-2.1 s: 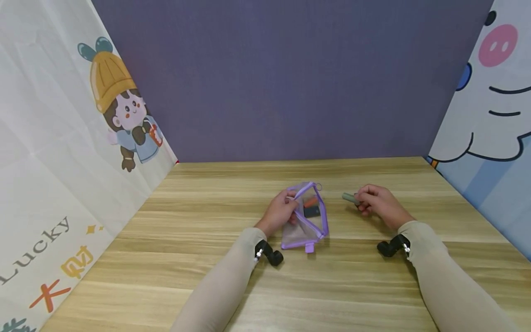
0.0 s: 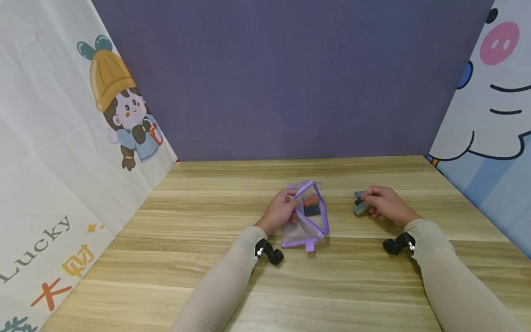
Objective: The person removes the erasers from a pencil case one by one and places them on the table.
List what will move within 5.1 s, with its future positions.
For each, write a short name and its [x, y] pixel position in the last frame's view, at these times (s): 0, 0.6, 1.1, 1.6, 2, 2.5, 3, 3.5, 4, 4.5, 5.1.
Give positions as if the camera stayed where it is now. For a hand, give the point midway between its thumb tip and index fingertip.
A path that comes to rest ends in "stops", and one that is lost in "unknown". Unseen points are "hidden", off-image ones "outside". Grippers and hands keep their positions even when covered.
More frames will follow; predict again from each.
right hand: [367, 200] [371, 198] [375, 194] [366, 191] [352, 192] [334, 201] [327, 201] [322, 200] [320, 204] [319, 211] [319, 213]

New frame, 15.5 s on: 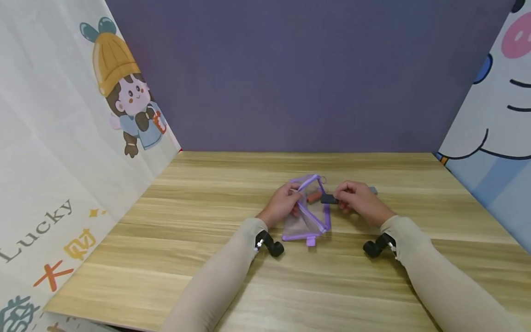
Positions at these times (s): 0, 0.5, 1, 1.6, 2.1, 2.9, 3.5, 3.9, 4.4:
dark charcoal eraser: [329, 199] [341, 196] [354, 203] [368, 208] [376, 211] [374, 213] [376, 215] stops
right hand: [338, 196] [351, 191] [362, 195] [378, 203] [385, 206] [383, 206] [382, 202] [382, 198] [366, 190]

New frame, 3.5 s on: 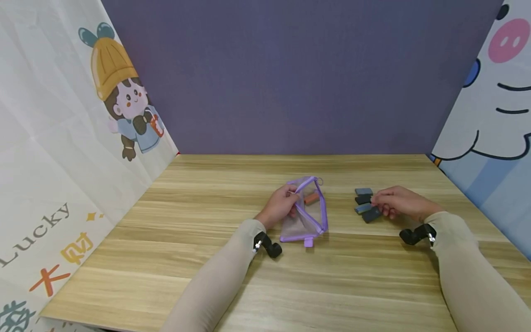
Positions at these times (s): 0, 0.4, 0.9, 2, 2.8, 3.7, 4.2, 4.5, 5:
right hand: [377, 203] [377, 198] [361, 191] [320, 195] [318, 196] stops

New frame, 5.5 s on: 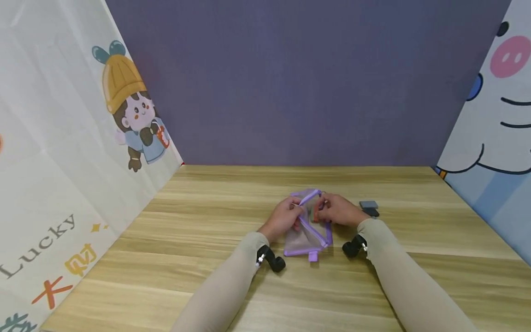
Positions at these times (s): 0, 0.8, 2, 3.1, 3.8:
orange eraser: [317, 215] [316, 216] [325, 213] [341, 217] [345, 222]
right hand: [319, 215] [320, 211] [333, 206] [348, 209] [352, 212]

